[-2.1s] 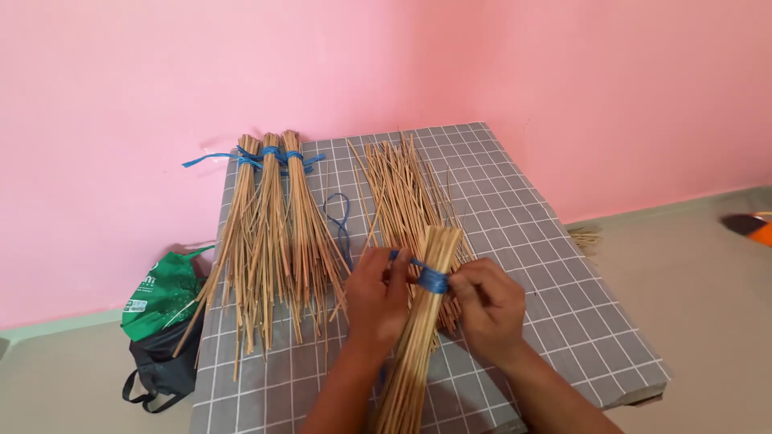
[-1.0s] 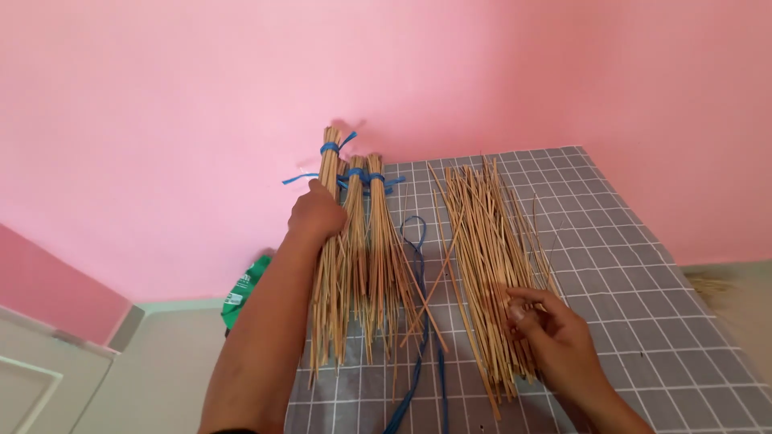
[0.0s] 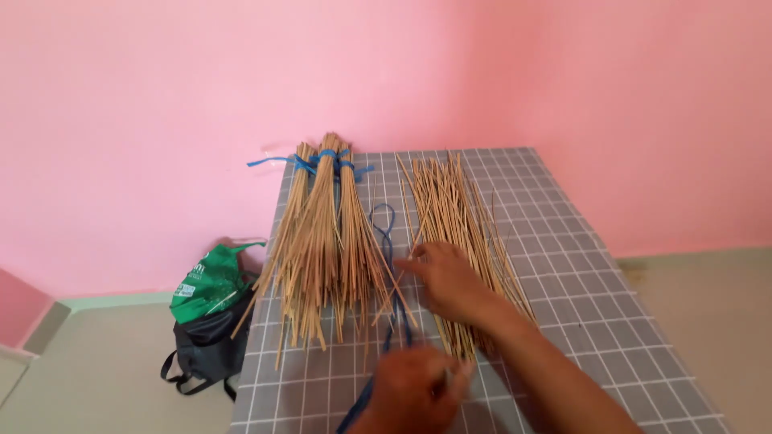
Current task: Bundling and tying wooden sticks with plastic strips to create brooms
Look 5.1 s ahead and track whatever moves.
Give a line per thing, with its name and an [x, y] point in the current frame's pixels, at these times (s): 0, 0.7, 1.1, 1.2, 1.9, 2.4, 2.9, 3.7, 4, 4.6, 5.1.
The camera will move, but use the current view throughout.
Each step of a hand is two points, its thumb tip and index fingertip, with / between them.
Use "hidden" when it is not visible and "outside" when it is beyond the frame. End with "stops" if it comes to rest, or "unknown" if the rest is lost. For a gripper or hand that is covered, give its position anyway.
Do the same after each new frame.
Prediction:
bunch of thin wooden sticks: [456, 235] [436, 247] [457, 250] [463, 248] [463, 252] [459, 251] [462, 247] [515, 245] [522, 245] [541, 244] [547, 245]
single thin wooden stick: hidden hidden hidden hidden hidden hidden [476, 357] [476, 357] [475, 286] [486, 282] [484, 260]
left hand: [467, 370]/[455, 378] [424, 357]/[420, 350] [467, 357]/[465, 328] [485, 337]/[477, 300] [447, 240]/[421, 255] [445, 242]/[435, 253] [451, 267]/[434, 267] [472, 288]/[463, 279] [468, 277]/[468, 275] [482, 263]/[470, 262] [484, 257]/[475, 255]
right hand: [428, 287]/[396, 263] [433, 297]/[437, 289] [473, 267]/[480, 251] [500, 257]/[511, 236] [449, 269]/[474, 246] [445, 265]/[470, 231] [456, 255]/[472, 222] [499, 255]/[501, 238] stops

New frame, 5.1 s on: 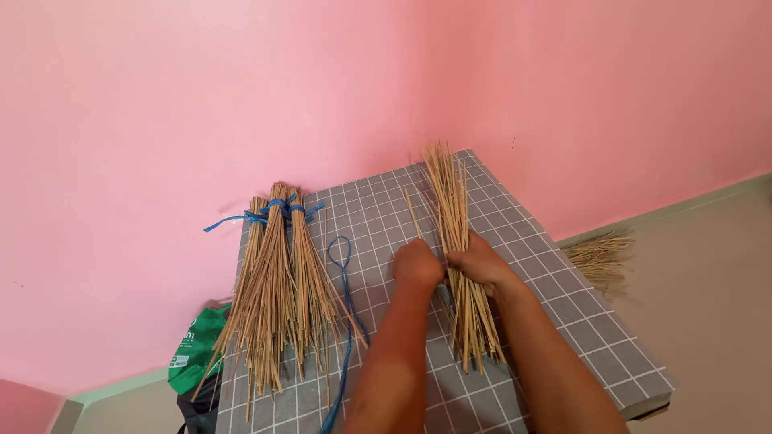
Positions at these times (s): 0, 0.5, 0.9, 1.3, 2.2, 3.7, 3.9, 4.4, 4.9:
bunch of thin wooden sticks: [460, 251] [464, 246] [466, 232] [449, 179] [439, 175] [484, 188] [442, 190] [444, 190] [455, 191]
single thin wooden stick: [428, 268] [427, 247] [425, 247] [358, 209] hidden hidden hidden hidden hidden
left hand: [431, 264]/[425, 263] [425, 265]/[424, 263] [421, 253]/[426, 256] [370, 246]/[397, 245] [419, 315]/[424, 259] [452, 323]/[439, 285] [452, 316]/[442, 297] [457, 330]/[442, 293] [458, 323]/[443, 285]
right hand: [447, 262]/[449, 241] [451, 262]/[455, 239] [453, 250]/[455, 234] [428, 232]/[440, 211] [417, 292]/[406, 268] [400, 293]/[416, 241] [396, 303]/[408, 294] [407, 297]/[419, 248] [449, 279]/[422, 256]

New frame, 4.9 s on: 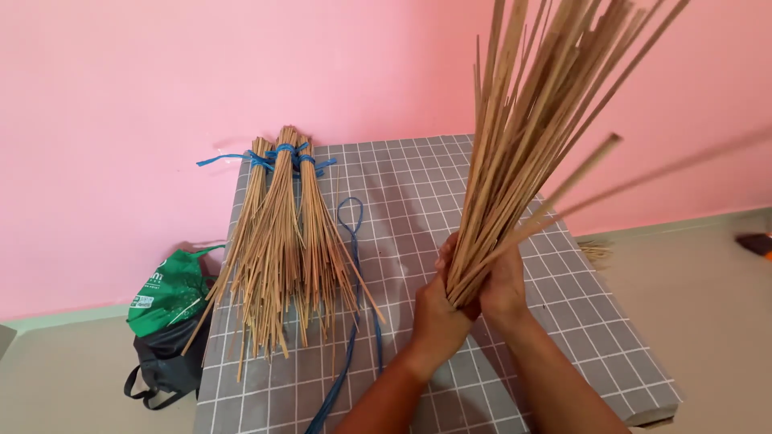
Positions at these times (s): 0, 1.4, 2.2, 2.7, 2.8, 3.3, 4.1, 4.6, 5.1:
bunch of thin wooden sticks: [510, 163] [541, 162] [520, 166] [511, 165] [509, 163] [509, 157] [490, 181] [204, 194] [186, 259]
blue plastic strip: [358, 285] [358, 285] [358, 285] [358, 285] [358, 285] [358, 285] [358, 285] [358, 285] [414, 342]
left hand: [481, 300]/[470, 261] [482, 291]/[471, 282] [484, 298]/[476, 286] [474, 296]/[466, 288] [475, 293]/[465, 287] [468, 302]/[466, 282] [499, 349]/[487, 328] [351, 365]/[374, 316] [302, 326]/[307, 295]
right hand: [500, 251]/[466, 225] [444, 267]/[450, 254] [437, 257]/[450, 258] [433, 257]/[452, 233] [429, 258]/[447, 236] [432, 258]/[447, 235] [455, 280]/[425, 219] [477, 255]/[468, 232] [416, 414]/[400, 397]

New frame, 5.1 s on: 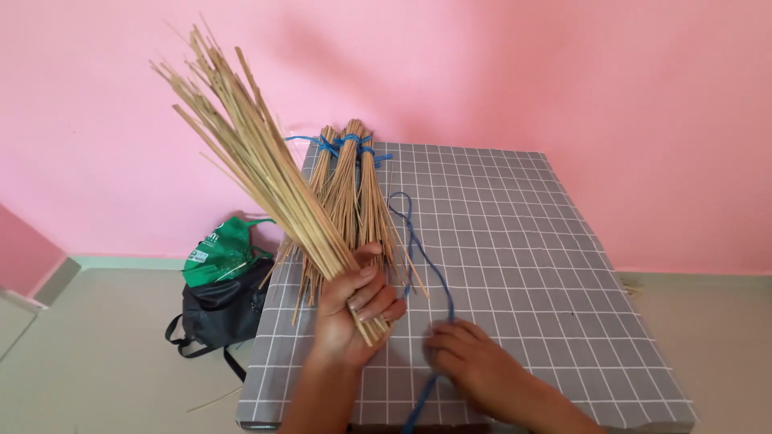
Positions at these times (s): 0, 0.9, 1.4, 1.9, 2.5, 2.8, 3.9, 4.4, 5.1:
bunch of thin wooden sticks: [283, 199] [526, 176] [534, 183] [426, 151] [321, 152] [330, 153] [382, 174] [353, 254] [364, 274]
blue plastic strip: [450, 313] [462, 260] [440, 284] [511, 286] [496, 283] [510, 333] [525, 348] [545, 355] [505, 206]
left hand: [366, 272]/[374, 247] [508, 353]/[500, 342] [508, 354]/[503, 352] [484, 292]/[503, 274] [462, 229]/[485, 212] [466, 251]/[476, 229] [536, 340]/[540, 275] [456, 277]/[462, 272] [513, 294]/[504, 226]
right hand: [445, 375]/[431, 358] [494, 290]/[449, 248] [469, 293]/[492, 292] [534, 221]/[491, 214] [462, 298]/[471, 268] [461, 314]/[461, 294] [483, 293]/[485, 285] [492, 317]/[505, 247] [515, 238]/[509, 227]

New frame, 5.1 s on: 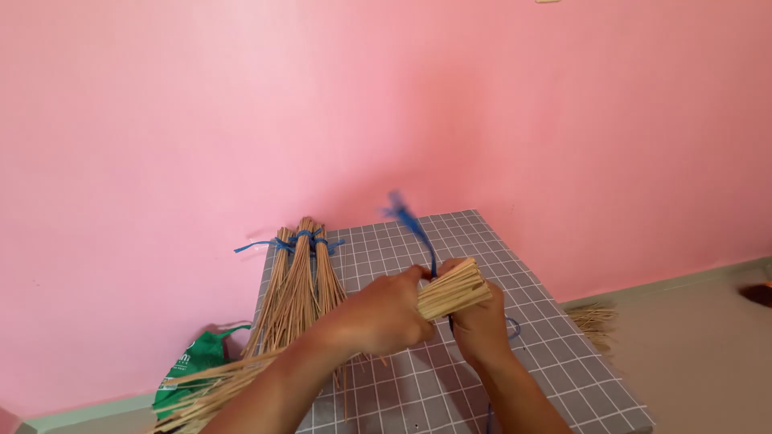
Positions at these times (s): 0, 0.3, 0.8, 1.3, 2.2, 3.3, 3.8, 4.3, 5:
bunch of thin wooden sticks: [316, 350] [325, 344] [251, 322] [302, 338] [258, 315] [293, 338] [233, 352] [286, 375] [295, 393]
blue plastic strip: [433, 268] [416, 262] [403, 291] [451, 313] [428, 319] [458, 353] [394, 335] [426, 345] [438, 371]
left hand: [435, 339]/[427, 285] [415, 324]/[417, 315] [362, 284]/[359, 277] [421, 331]/[412, 336] [386, 295]/[384, 299] [438, 357]/[426, 364] [363, 313]/[357, 316] [411, 351]/[398, 310] [423, 375]/[412, 359]
right hand: [444, 293]/[438, 285] [431, 306]/[434, 281] [436, 317]/[430, 315] [434, 309]/[441, 311] [447, 342]/[458, 335] [449, 327]/[452, 331] [443, 379]/[442, 379] [426, 371]/[404, 366] [446, 367]/[438, 365]

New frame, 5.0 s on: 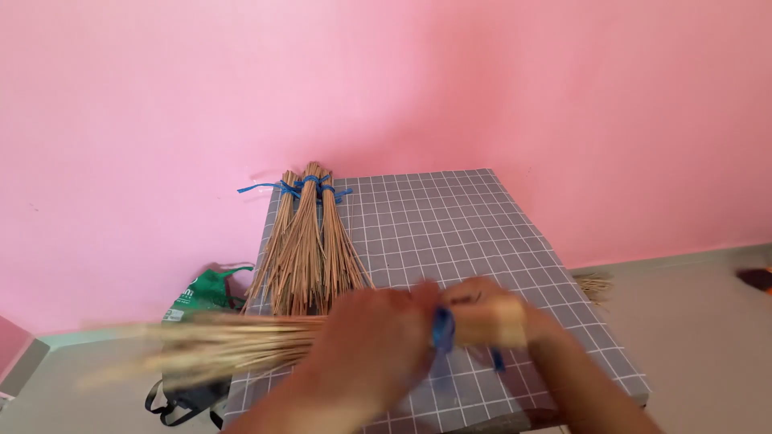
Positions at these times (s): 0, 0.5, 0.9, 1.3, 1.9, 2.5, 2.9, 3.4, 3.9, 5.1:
bunch of thin wooden sticks: [296, 339] [271, 317] [307, 359] [367, 377] [417, 358] stops
blue plastic strip: [443, 328] [434, 311] [443, 321] [436, 278] stops
left hand: [429, 331]/[419, 314] [405, 309]/[402, 309] [437, 348]/[432, 321] [451, 294]/[441, 297] [442, 288]/[438, 273] [428, 275]/[433, 271] [438, 271]/[430, 267] [431, 276]/[435, 272] [434, 273]/[433, 270] [425, 272]/[432, 277]
right hand: [450, 323]/[441, 321] [475, 304]/[471, 305] [452, 319]/[453, 326] [461, 305]/[458, 306] [448, 284]/[457, 293] [439, 275]/[437, 259] [440, 270]/[439, 267] [440, 271]/[436, 269] [438, 266]/[439, 278] [428, 292]/[431, 274]

